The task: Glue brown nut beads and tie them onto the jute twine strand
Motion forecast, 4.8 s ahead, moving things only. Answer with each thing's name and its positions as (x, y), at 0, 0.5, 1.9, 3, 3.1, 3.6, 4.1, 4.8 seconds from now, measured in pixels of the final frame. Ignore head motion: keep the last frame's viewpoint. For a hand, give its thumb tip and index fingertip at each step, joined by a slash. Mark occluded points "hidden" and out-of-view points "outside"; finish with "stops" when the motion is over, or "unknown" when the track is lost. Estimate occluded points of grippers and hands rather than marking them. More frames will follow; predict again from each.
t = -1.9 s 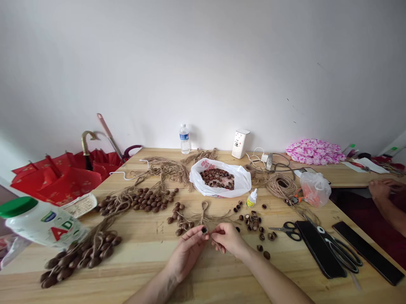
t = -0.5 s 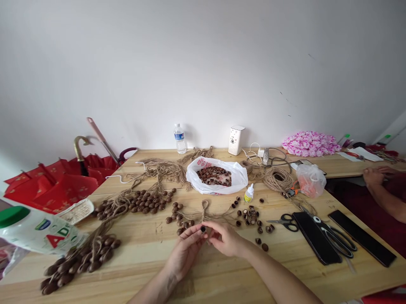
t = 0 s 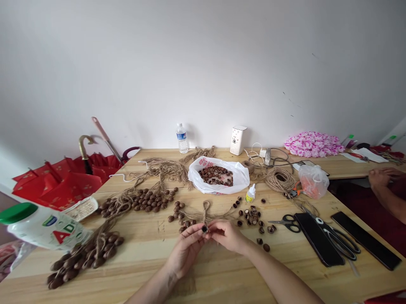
brown nut shell bead: (204, 229) (204, 228) (209, 235) stops
left hand: (201, 231)/(204, 225) (202, 231)/(204, 225) (209, 237)/(212, 231) stops
right hand: (209, 234)/(206, 236) (212, 226)/(211, 227) (214, 233)/(212, 235) (214, 234)/(212, 234) (213, 233)/(212, 234) (214, 234)/(212, 232) (213, 234)/(211, 232) (219, 228)/(216, 227)

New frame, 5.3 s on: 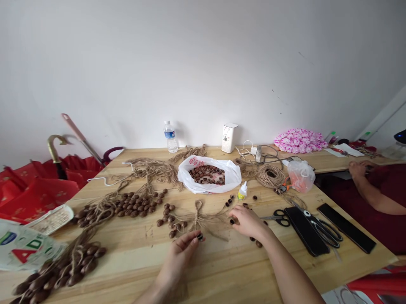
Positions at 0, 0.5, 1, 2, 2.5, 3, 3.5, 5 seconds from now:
brown nut shell bead: (200, 237) (200, 237) (200, 235) (192, 228) (192, 228) (195, 229) (196, 229) (200, 234)
brown nut shell half: (232, 222) (224, 222) (212, 229) (200, 230) (202, 234) (201, 233) (202, 231) (202, 234)
left hand: (199, 238)/(200, 232) (199, 238)/(200, 232) (200, 239)/(200, 231) (192, 231)/(191, 225) (192, 231)/(191, 225) (194, 232)/(193, 226) (195, 233)/(193, 227) (201, 237)/(201, 232)
right hand: (236, 224)/(229, 218) (226, 226)/(220, 223) (214, 234)/(213, 227) (208, 238)/(203, 237) (205, 238)/(202, 238) (205, 235)/(201, 232) (205, 235)/(200, 230) (201, 238)/(202, 237)

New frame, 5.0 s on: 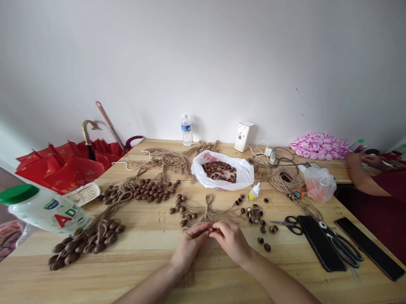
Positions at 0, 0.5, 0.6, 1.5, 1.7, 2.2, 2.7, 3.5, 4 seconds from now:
left hand: (211, 232)/(211, 226) (211, 231)/(214, 226) (210, 230)/(212, 225) (209, 229)/(212, 224) (210, 231)/(212, 225) (210, 230)/(211, 225) (207, 226)/(211, 224) (206, 225)/(208, 221) (207, 226)/(202, 230)
right hand: (211, 233)/(212, 232) (209, 233)/(213, 236) (209, 234)/(212, 233) (213, 234)/(213, 231) (213, 234)/(213, 231) (212, 233)/(212, 234) (216, 226)/(211, 226) (218, 221)/(212, 222) (218, 222)/(213, 223)

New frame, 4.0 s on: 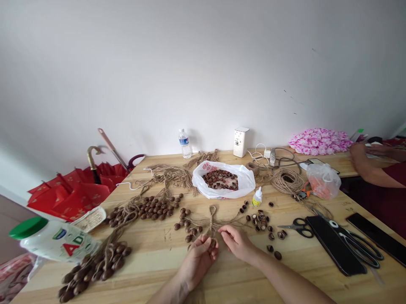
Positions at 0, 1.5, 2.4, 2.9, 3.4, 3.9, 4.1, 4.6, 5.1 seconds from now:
left hand: (212, 238)/(207, 243) (212, 238)/(207, 243) (210, 237)/(207, 243) (211, 237)/(211, 242) (211, 237)/(212, 242) (212, 238)/(203, 244) (212, 239)/(202, 243) (211, 239)/(202, 245) (212, 240)/(200, 247)

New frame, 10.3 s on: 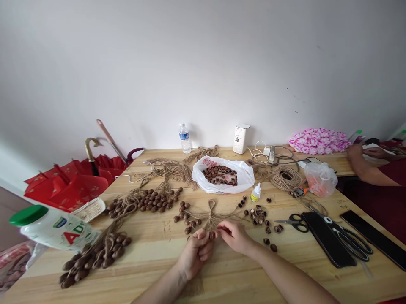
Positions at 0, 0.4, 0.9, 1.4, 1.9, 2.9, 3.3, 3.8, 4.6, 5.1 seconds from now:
left hand: (210, 237)/(201, 240) (212, 235)/(200, 239) (212, 234)/(202, 239) (212, 234)/(201, 238) (211, 233)/(201, 238) (211, 233)/(199, 238) (211, 232)/(201, 238) (211, 232)/(206, 237) (211, 232)/(209, 234) (211, 232)/(208, 234)

